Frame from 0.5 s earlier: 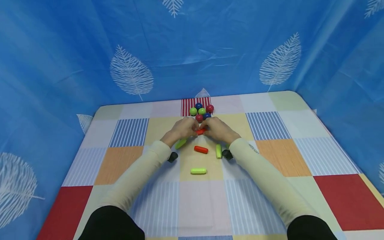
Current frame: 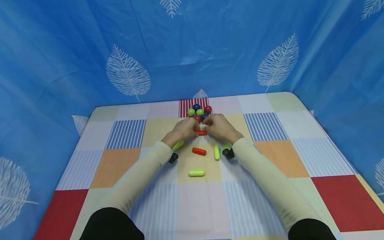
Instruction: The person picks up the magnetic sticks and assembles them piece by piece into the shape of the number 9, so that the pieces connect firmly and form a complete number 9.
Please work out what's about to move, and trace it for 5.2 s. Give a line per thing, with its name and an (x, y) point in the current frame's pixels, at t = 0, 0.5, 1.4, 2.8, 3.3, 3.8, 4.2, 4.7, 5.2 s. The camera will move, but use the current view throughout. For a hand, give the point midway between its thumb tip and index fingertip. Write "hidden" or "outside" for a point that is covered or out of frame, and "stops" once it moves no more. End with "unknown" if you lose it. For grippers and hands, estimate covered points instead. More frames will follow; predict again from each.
blue magnetic ball: (205, 117) (205, 118) (222, 125) (212, 130) stops
red magnetic ball: (197, 119) (197, 119) (197, 119) (197, 119) (198, 120) (198, 121) (196, 123) (183, 130) (190, 130)
left hand: (200, 134) (200, 135) (200, 135) (200, 131) (201, 119) (200, 121) (198, 122) (186, 129) (194, 131)
right hand: (205, 126) (206, 117) (221, 124) (210, 130) stops

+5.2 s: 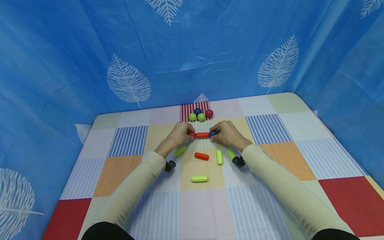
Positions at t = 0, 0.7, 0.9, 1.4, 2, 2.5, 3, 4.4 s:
lime green magnetic stick: (180, 151) (180, 151) (180, 151) (180, 151) (180, 150) (182, 149) (186, 144) (192, 144)
left hand: (195, 135) (196, 137) (196, 137) (195, 136) (182, 146) (185, 151) (188, 146) (195, 144)

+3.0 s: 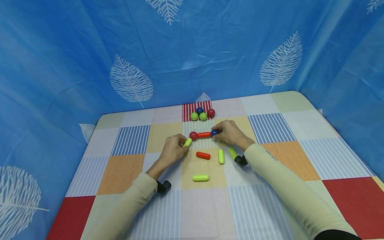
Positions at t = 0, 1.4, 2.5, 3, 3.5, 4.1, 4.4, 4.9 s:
lime green magnetic ball: (194, 116) (194, 116) (195, 117) (195, 116) (195, 117) (185, 120) (180, 124) (175, 132)
left hand: (189, 145) (196, 143) (194, 115) (197, 116) (198, 115) (187, 119) (182, 123) (177, 130)

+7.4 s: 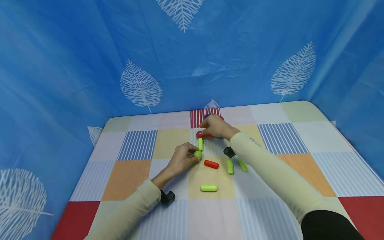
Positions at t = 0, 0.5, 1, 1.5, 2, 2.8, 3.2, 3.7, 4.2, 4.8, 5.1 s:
left hand: (200, 155) (201, 155) (205, 154) (205, 155) (206, 154) (202, 133) stops
right hand: (202, 130) (200, 133) (201, 133) (216, 128) (222, 133) (221, 131) (222, 131) (222, 130) (222, 130) (225, 131) (223, 138)

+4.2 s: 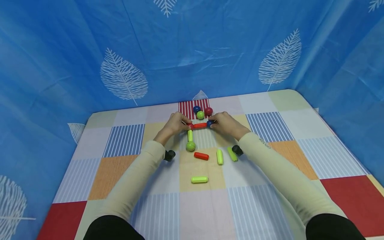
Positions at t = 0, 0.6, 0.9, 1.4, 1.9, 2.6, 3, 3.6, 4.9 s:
red magnetic stick: (201, 156) (201, 156) (201, 156) (200, 156) (200, 156) (211, 145) (205, 145) (202, 145) (202, 145)
right hand: (211, 122) (214, 123) (212, 130) (200, 150) (199, 157) (210, 146) (204, 146) stops

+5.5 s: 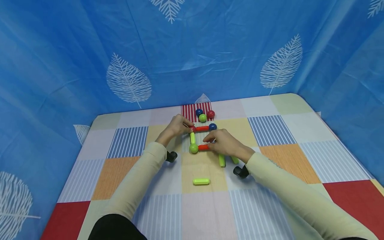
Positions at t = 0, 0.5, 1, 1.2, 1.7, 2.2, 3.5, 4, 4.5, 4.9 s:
lime green magnetic stick: (235, 159) (235, 159) (236, 159) (236, 158) (235, 150) (225, 140) (218, 137) (216, 137) stops
right hand: (207, 144) (226, 143) (237, 154) (235, 154) (235, 148) (225, 136) (218, 133) stops

